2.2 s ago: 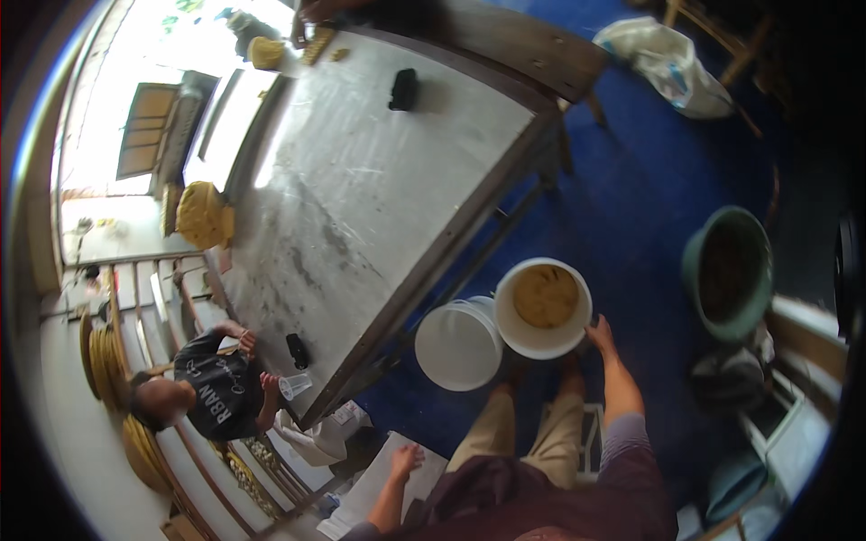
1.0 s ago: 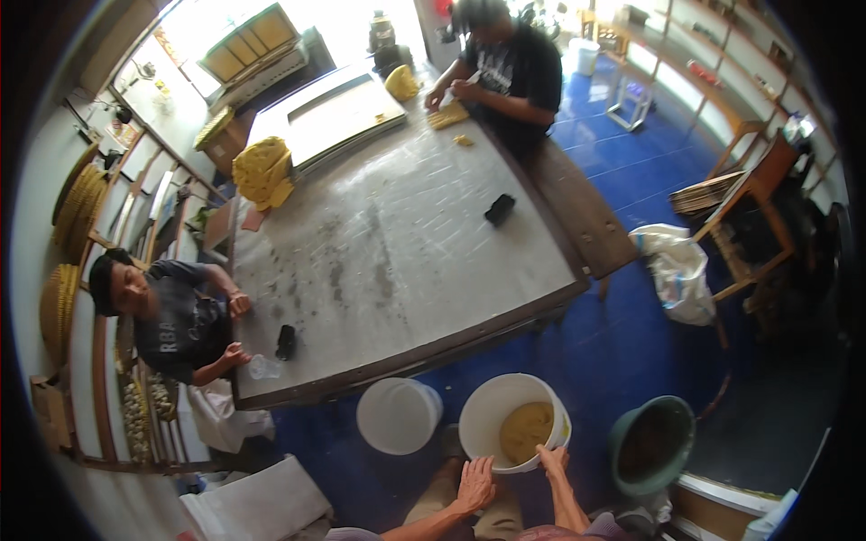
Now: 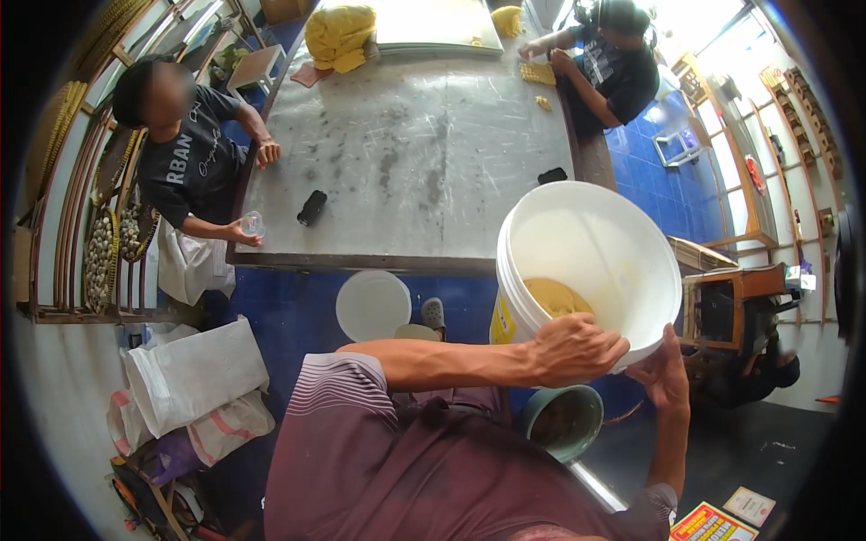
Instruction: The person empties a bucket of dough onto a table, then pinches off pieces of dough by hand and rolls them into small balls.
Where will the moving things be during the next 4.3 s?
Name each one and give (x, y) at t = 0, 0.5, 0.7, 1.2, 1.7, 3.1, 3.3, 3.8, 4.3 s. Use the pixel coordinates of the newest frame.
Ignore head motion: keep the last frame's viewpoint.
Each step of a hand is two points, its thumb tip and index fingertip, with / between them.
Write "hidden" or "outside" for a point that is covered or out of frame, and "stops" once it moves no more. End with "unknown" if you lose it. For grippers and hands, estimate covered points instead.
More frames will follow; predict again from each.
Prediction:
white plastic bucket with yellow label: (585, 281) (542, 199) (547, 179) (552, 159) (540, 160) (473, 158) (475, 157) (488, 168) (477, 150)
large round mound of dough: (555, 299) (537, 224) (546, 211) (542, 193) hidden hidden hidden hidden hidden
left hand: (605, 354)/(601, 349) (569, 255)/(569, 241) (567, 244)/(567, 224) (555, 235)/(558, 213) (526, 151)/(519, 113) (418, 151)/(394, 147) (414, 136)/(389, 136) (393, 154)/(398, 171) (381, 154)/(391, 170)
right hand: (673, 325)/(644, 324) (621, 206)/(603, 222) (612, 192)/(595, 212) (602, 181)/(581, 195) (552, 107)/(538, 130) unknown

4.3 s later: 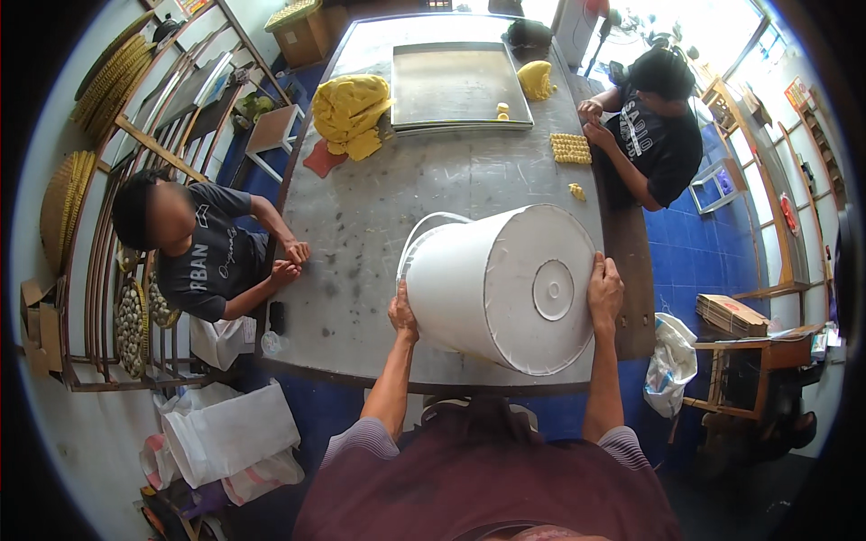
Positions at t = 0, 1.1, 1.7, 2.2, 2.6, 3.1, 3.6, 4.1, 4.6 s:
white plastic bucket with yellow label: (501, 288) (513, 275) (640, 362) (675, 506) (668, 482) (619, 468) (567, 432) (524, 413) (512, 406)
left hand: (400, 283)/(413, 293) (408, 281)/(421, 287) (578, 362)/(560, 319) (669, 514)/(685, 496) (640, 513)/(652, 505) (589, 489)/(604, 485) (385, 481)/(380, 475) (370, 538)/(360, 536) (359, 518)/(356, 516)
right hand: (601, 253)/(598, 271) (602, 243)/(604, 257) (688, 396)/(678, 391) (709, 490)/(704, 484) (718, 494)/(707, 480) (641, 484)/(635, 484) (570, 457)/(566, 453) (522, 440)/(517, 437) (506, 435)/(502, 435)

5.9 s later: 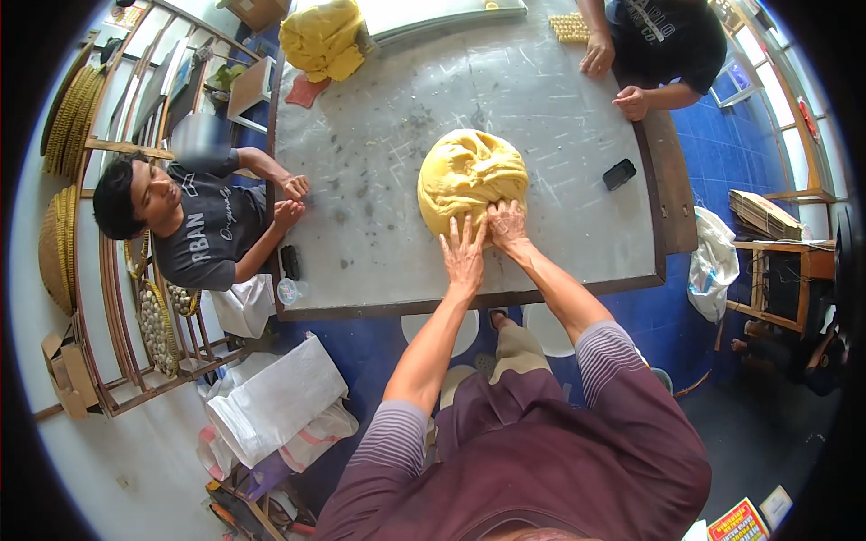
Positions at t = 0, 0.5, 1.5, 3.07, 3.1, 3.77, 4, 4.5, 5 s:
hand-sized lump of dough: hidden (520, 271) (516, 256) (355, 402) (346, 409) (267, 444) (227, 416) (174, 357) (175, 290)
left hand: (472, 248)/(486, 215) (474, 235)/(479, 208) (475, 233)/(474, 234) (326, 402)/(327, 396) (315, 412)/(315, 406) (240, 447)/(245, 445) (205, 415)/(209, 414) (158, 351)/(161, 349) (147, 313)/(147, 307)
right hand: (492, 225)/(493, 210) (514, 272)/(517, 263) (505, 245)/(513, 240) (369, 398)/(362, 384) (360, 403)/(353, 391) (275, 435)/(269, 420) (232, 410)/(226, 393) (191, 372)/(179, 337) (175, 296)/(175, 287)

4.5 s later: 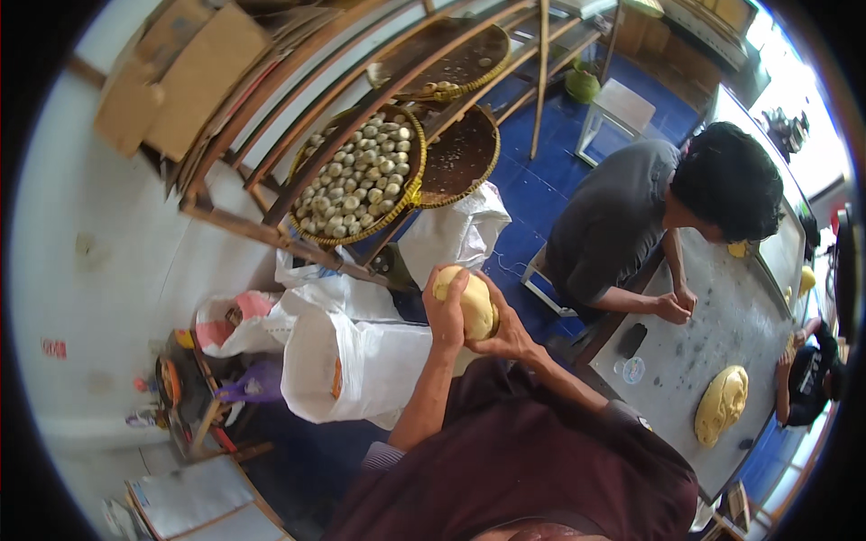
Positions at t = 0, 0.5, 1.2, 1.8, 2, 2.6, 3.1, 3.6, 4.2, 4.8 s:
hand-sized lump of dough: (468, 303) (504, 216) (565, 123) (589, 100) (585, 91) (583, 72) (611, 67) (658, 88) (687, 129) (724, 143)
left hand: (464, 275)/(463, 273) (434, 174)/(431, 163) (455, 107)/(454, 104) (526, 71)/(527, 75) (541, 69)/(542, 76) (576, 35)/(580, 45) (599, 19)/(604, 32) (660, 40)/(660, 51) (688, 103)/(687, 109) (688, 118)/(687, 121)
right hand: (469, 345)/(481, 277) (503, 216)/(499, 200) (569, 106)/(566, 105) (593, 84)/(587, 85) (592, 78)/(583, 79) (589, 61)/(581, 64) (616, 61)/(613, 62) (665, 86)/(667, 86) (701, 108)/(703, 115) (728, 130)/(736, 137)

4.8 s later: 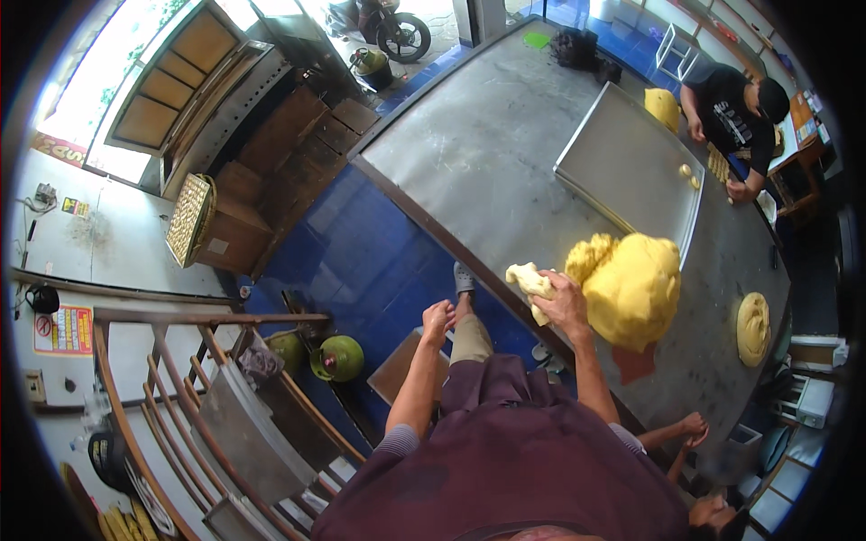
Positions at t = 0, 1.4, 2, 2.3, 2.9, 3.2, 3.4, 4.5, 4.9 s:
hand-sized lump of dough: (533, 287) (522, 165) (522, 165) (522, 165) (522, 165) (523, 157) (525, 161) (498, 205) (502, 154)
left hand: (447, 299)/(450, 300) (430, 293)/(425, 299) (417, 294)/(411, 298) (412, 292)/(407, 295) (370, 228)/(370, 227) (385, 202)/(384, 196) (430, 199)/(431, 191) (499, 201)/(499, 182) (483, 172)/(472, 180)
right hand: (535, 297)/(541, 273) (509, 287)/(514, 281) (503, 280)/(508, 282) (507, 269)/(516, 272) (529, 220)/(538, 212) (516, 176)/(540, 162) (520, 177)/(537, 167) (492, 200)/(504, 176) (508, 134)/(518, 133)

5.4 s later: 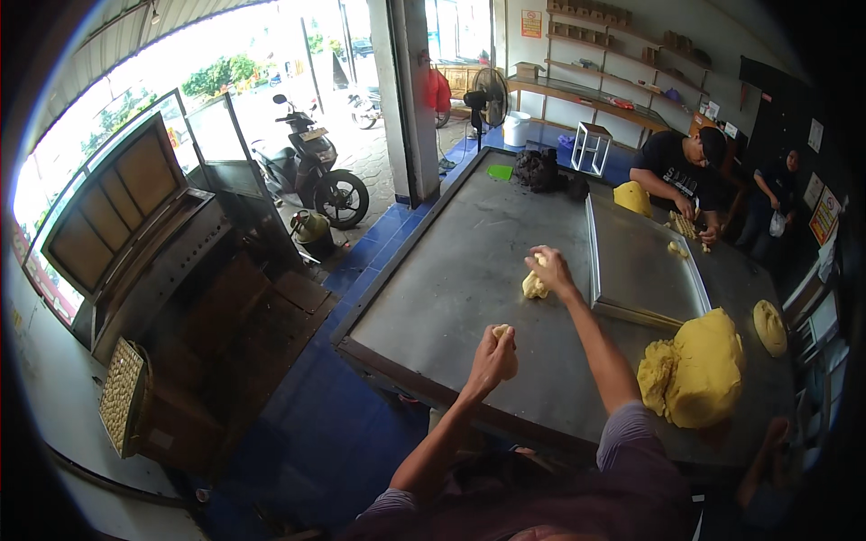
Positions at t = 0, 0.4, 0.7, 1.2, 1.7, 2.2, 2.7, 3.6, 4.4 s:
small strip of dough: (502, 338) (555, 367) (567, 397) (580, 372) (569, 393) (563, 403) (569, 366) (553, 366) (552, 388)
left hand: (506, 326)/(512, 335) (550, 355)/(544, 349) (553, 394)/(560, 378) (582, 370)/(590, 345) (594, 386)/(586, 357) (564, 422)/(564, 389) (563, 335)/(550, 303) (525, 329)/(522, 304) (539, 360)/(552, 362)
right hand: (524, 263)/(534, 244) (557, 377)/(554, 365) (581, 410)/(586, 395) (585, 366)/(596, 346) (576, 391)/(600, 365) (575, 415)/(579, 393) (594, 353)/(609, 329) (589, 373)/(597, 352) (571, 399)/(571, 382)

